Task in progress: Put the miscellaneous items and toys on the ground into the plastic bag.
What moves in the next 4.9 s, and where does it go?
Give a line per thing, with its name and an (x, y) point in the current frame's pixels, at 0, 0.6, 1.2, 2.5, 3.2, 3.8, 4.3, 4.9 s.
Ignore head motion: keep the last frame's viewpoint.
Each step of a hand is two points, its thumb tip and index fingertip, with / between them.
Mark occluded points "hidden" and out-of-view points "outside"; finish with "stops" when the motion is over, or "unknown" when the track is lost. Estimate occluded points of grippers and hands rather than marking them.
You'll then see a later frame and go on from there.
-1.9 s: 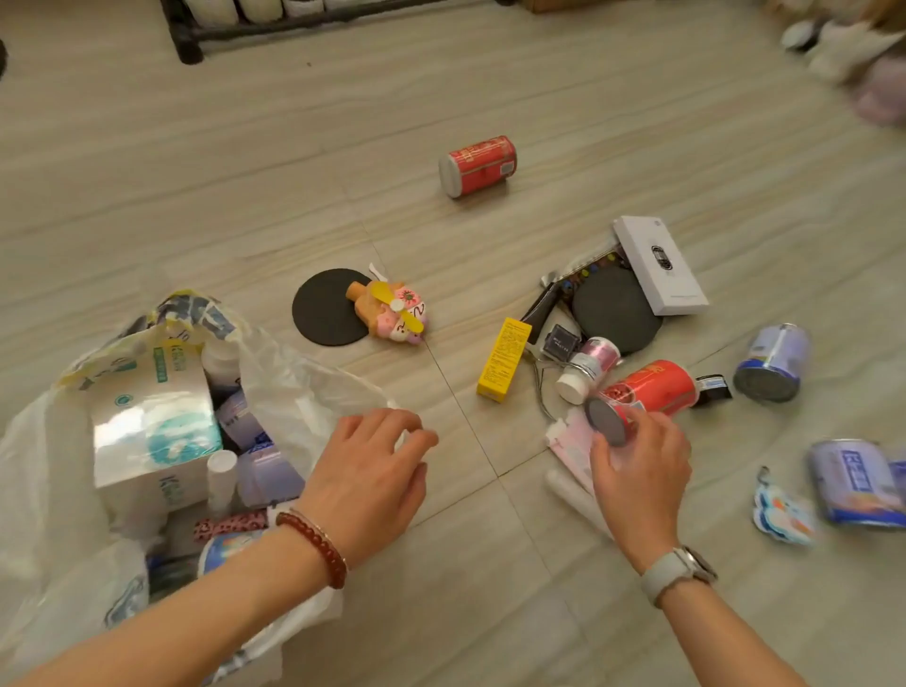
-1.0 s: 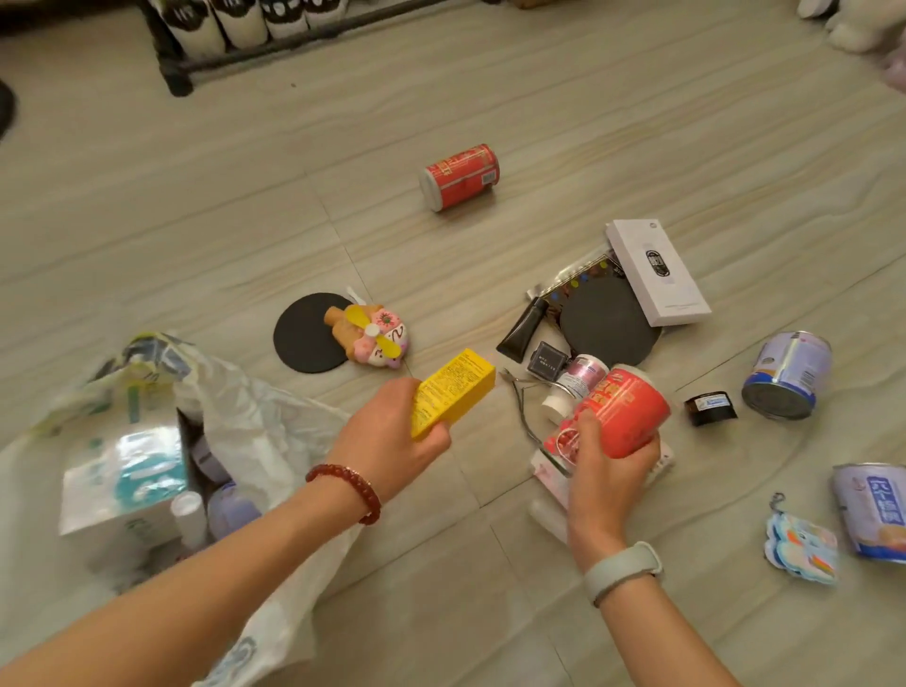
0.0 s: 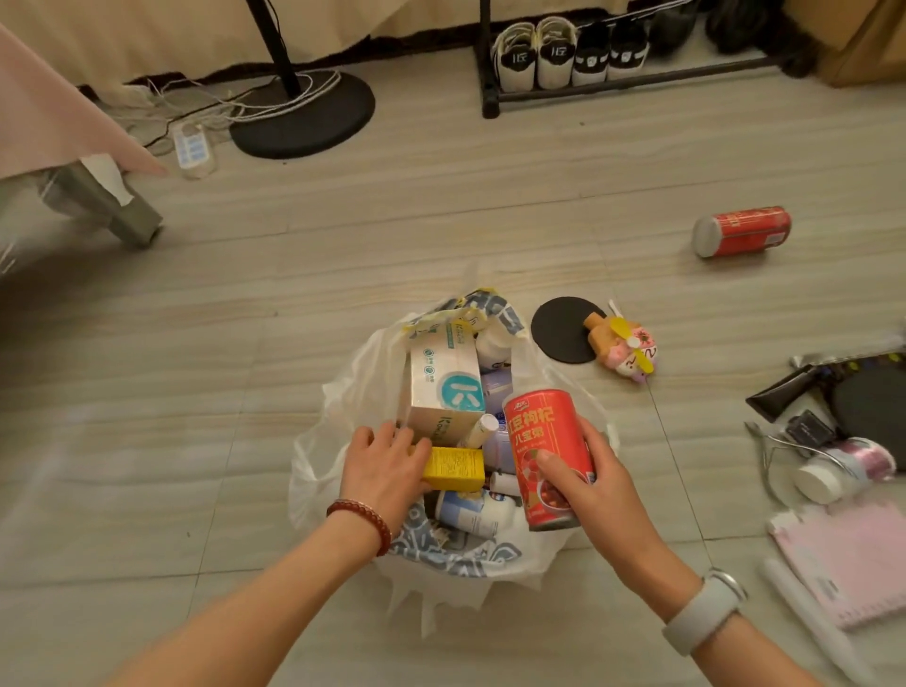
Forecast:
red porridge can: (549, 458) (459, 463) (383, 452) stops
yellow box: (453, 469) (409, 492) stops
pink spiral notebook: (847, 558) (847, 558) (847, 558) (847, 558) (823, 573) (449, 496) (436, 495) (496, 504)
translucent white tube case: (817, 618) (817, 618) (817, 618) outside outside (571, 432) (473, 421) hidden
white plastic bag: (446, 446) (467, 448) (447, 448) (434, 438) stops
left hand: (422, 521)/(408, 473) (415, 447)/(365, 427) (331, 407)/(322, 410) (777, 524)/(769, 486) (783, 520)/(784, 500) (453, 381)/(450, 382) (442, 386)/(443, 390) (554, 371)/(552, 346)
right hand: (534, 448)/(556, 400) (444, 496)/(465, 410) (388, 470)/(398, 416) (896, 604)/outside outside (577, 455)/(571, 402) (541, 456)/(564, 414) (703, 443)/(701, 424)

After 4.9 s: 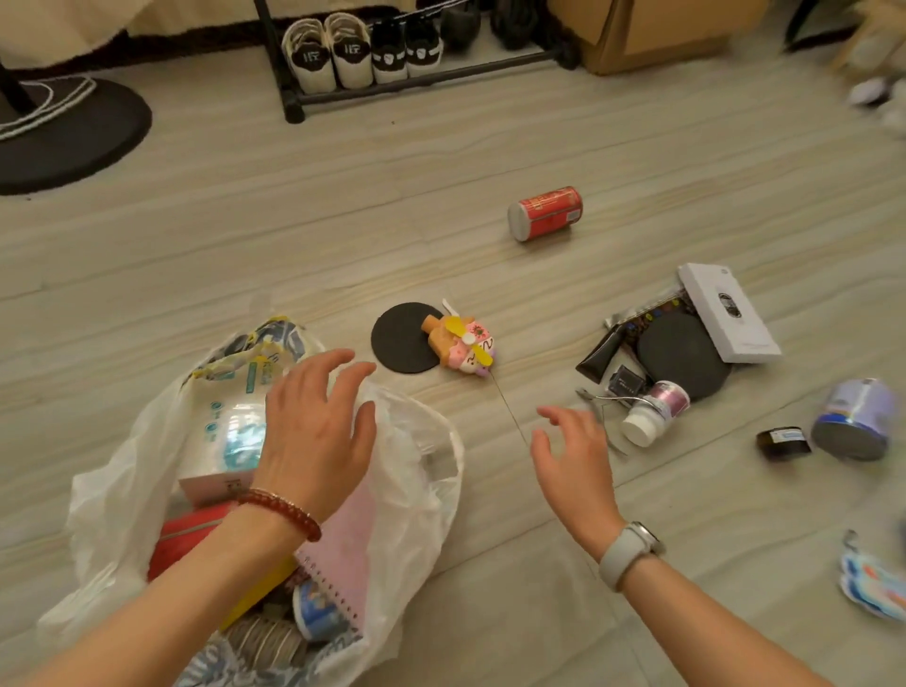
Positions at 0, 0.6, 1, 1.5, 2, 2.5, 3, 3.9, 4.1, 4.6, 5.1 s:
ice-cream-shaped toy fan: (462, 343) (472, 344) (482, 380) (387, 397) (302, 549) (332, 579) stops
white bottle with pink label: (655, 412) (657, 413) (671, 391) (522, 399) (314, 505) (288, 425) (295, 421) stops
round black-backed coaster with coffee cup print: (409, 337) (409, 337) (409, 337) (409, 337) (409, 337) (409, 337) (409, 337) (420, 325) (456, 318) (251, 511) (220, 544)
metal nippers: (599, 409) (599, 409) (599, 409) (599, 409) (599, 409) (599, 409) (599, 409) (556, 408) (556, 406) (434, 379) (260, 529)
left hand: (367, 401)/(366, 371) (488, 375)/(484, 328) (503, 394)/(489, 351) (430, 436)/(399, 342) (293, 621)/(287, 530) (263, 582)/(262, 550) (410, 453)/(415, 419) (428, 335)/(422, 338) (430, 303)/(432, 310) (227, 424)/(260, 414) (141, 421)/(155, 390)
right hand: (537, 428)/(534, 408) (637, 395)/(670, 399) (642, 394)/(693, 355) (503, 393)/(532, 343) (285, 514)/(280, 436) (316, 483)/(287, 457) (579, 427)/(601, 396) (577, 435)/(575, 433) (578, 436)/(575, 436) (472, 394)/(467, 395) (361, 518)/(341, 521)

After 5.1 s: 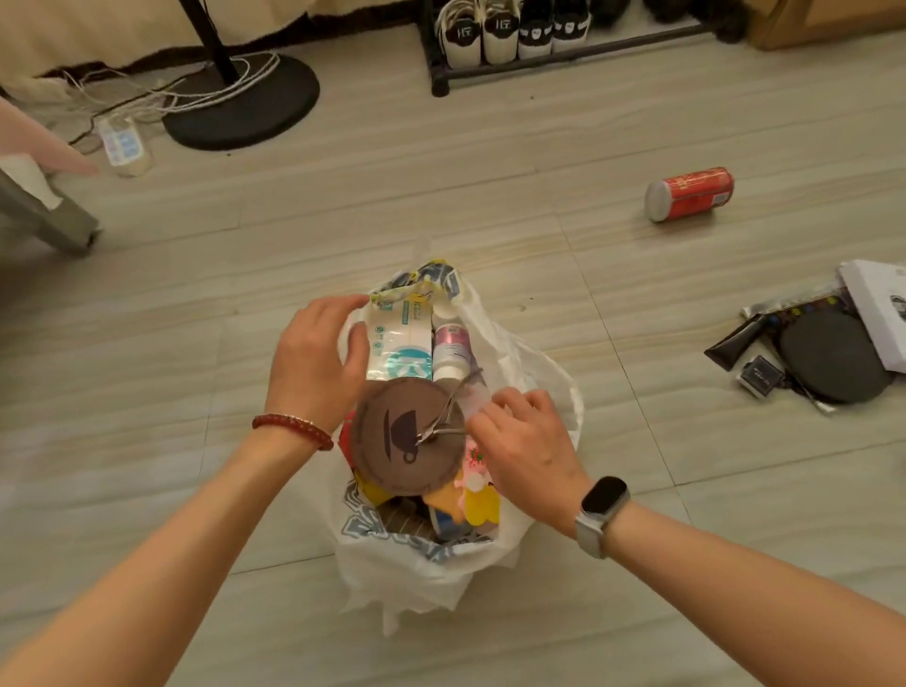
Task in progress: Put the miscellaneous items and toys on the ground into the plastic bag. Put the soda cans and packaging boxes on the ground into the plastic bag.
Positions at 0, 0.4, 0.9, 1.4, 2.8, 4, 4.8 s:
metal nippers: (447, 415) (455, 413) (466, 411) (466, 411) (466, 411) (466, 411) hidden
blue and white cartoon keychain: outside outside outside outside outside hidden (408, 377)
yellow duck toy: hidden hidden outside outside outside hidden (447, 358)
left hand: (359, 321)/(365, 301) (534, 379)/(535, 349) outside unknown
right hand: (499, 440)/(485, 437) (607, 404)/(595, 378) outside unknown

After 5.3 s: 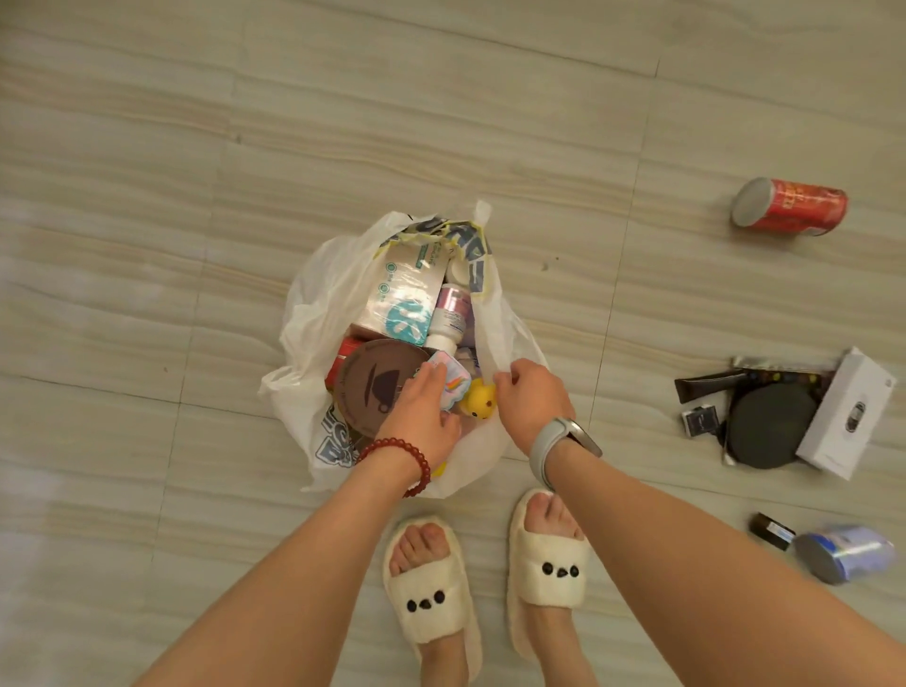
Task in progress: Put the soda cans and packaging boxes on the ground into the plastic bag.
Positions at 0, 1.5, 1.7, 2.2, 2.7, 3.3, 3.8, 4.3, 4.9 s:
lavender drink can: (806, 659) (806, 659) (806, 659) (799, 653) outside outside (338, 533) (386, 359) (461, 318)
lavender drink can: outside outside outside (841, 681) outside outside (517, 449) (457, 324) (513, 349)
left hand: (453, 408)/(444, 355) outside outside (820, 670)/(797, 602) outside outside (377, 558)/(268, 499) (414, 366)/(352, 334) (484, 328)/(429, 282)
right hand: (503, 372)/(502, 392) outside outside outside/(854, 660) outside outside (486, 515)/(565, 436) (467, 341)/(480, 326) (548, 301)/(541, 309)

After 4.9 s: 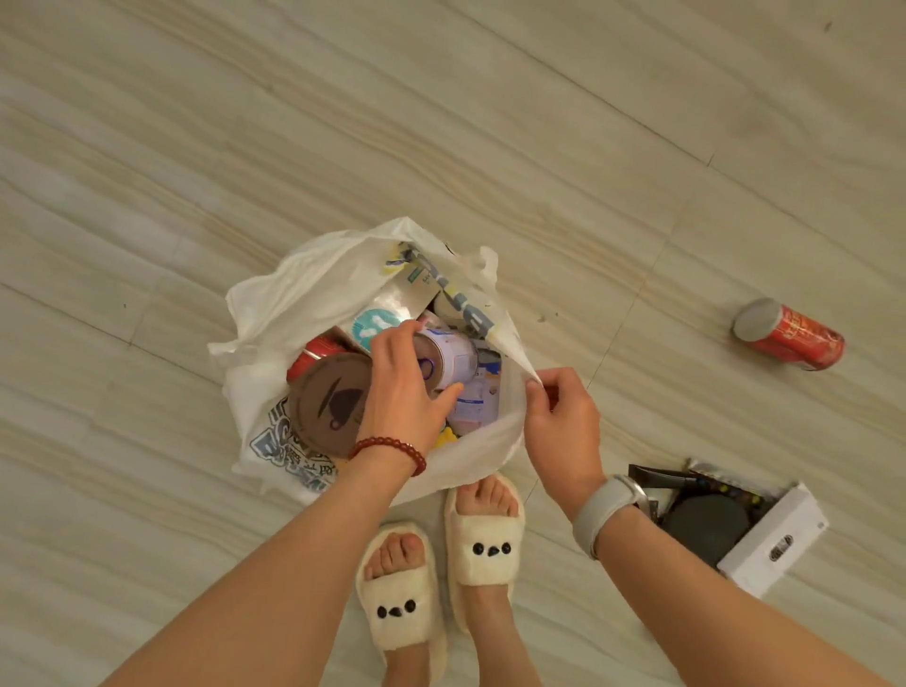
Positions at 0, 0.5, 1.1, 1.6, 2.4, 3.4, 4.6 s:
black tube and small black case: (654, 484) (654, 484) (654, 484) (654, 484) (642, 461) (369, 394) (376, 382)
black round coasters: (704, 525) (704, 525) (704, 525) (704, 525) (682, 528) (467, 356) (410, 358)
left hand: (460, 382)/(420, 317) (423, 373)/(367, 315) (502, 532)/(491, 464) (675, 565)/(677, 505) (657, 481)/(670, 444) (430, 443)/(399, 376) (677, 462)/(682, 425)
right hand: (532, 375)/(523, 379) (523, 385)/(512, 384) (632, 547)/(619, 497) (716, 601)/(713, 559) (693, 501)/(693, 483) (533, 335)/(516, 318) (698, 429)/(695, 407)

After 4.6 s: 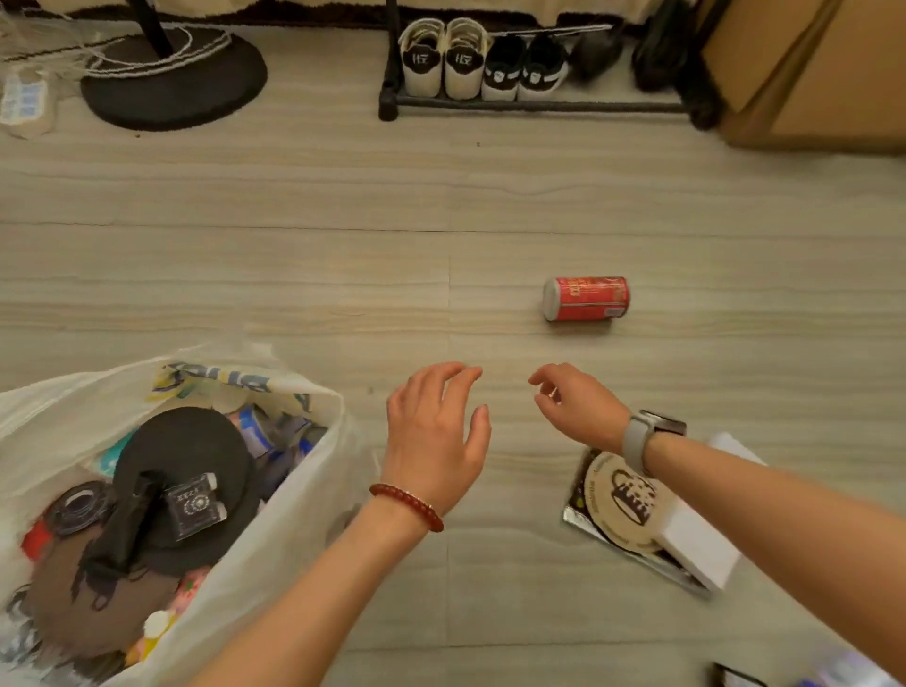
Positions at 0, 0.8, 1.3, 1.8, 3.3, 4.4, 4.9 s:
beige coaster with mug print: (627, 500) (631, 495) (543, 414) (160, 513) (111, 540) hidden hidden
white smart band box: (704, 527) (715, 499) (629, 389) (281, 437) (244, 433) (280, 420) hidden
black and silver foil packet: (609, 527) (609, 527) (609, 527) (609, 527) (609, 527) (660, 487) (658, 480)
white plastic bag: (170, 517) (170, 517) (170, 517) (170, 517) (204, 510) (273, 424) (273, 424)
left hand: (482, 402)/(476, 371) (630, 504)/(596, 448) (523, 393)/(519, 370) (101, 459)/(99, 440) (246, 445)/(269, 419) (558, 371)/(559, 329) (594, 330)/(577, 286)
right hand: (535, 389)/(528, 375) (682, 480)/(734, 494) (636, 382)/(628, 349) (272, 388)/(254, 368) (304, 347)/(307, 351) (609, 486)/(633, 409) (606, 478)/(636, 423)

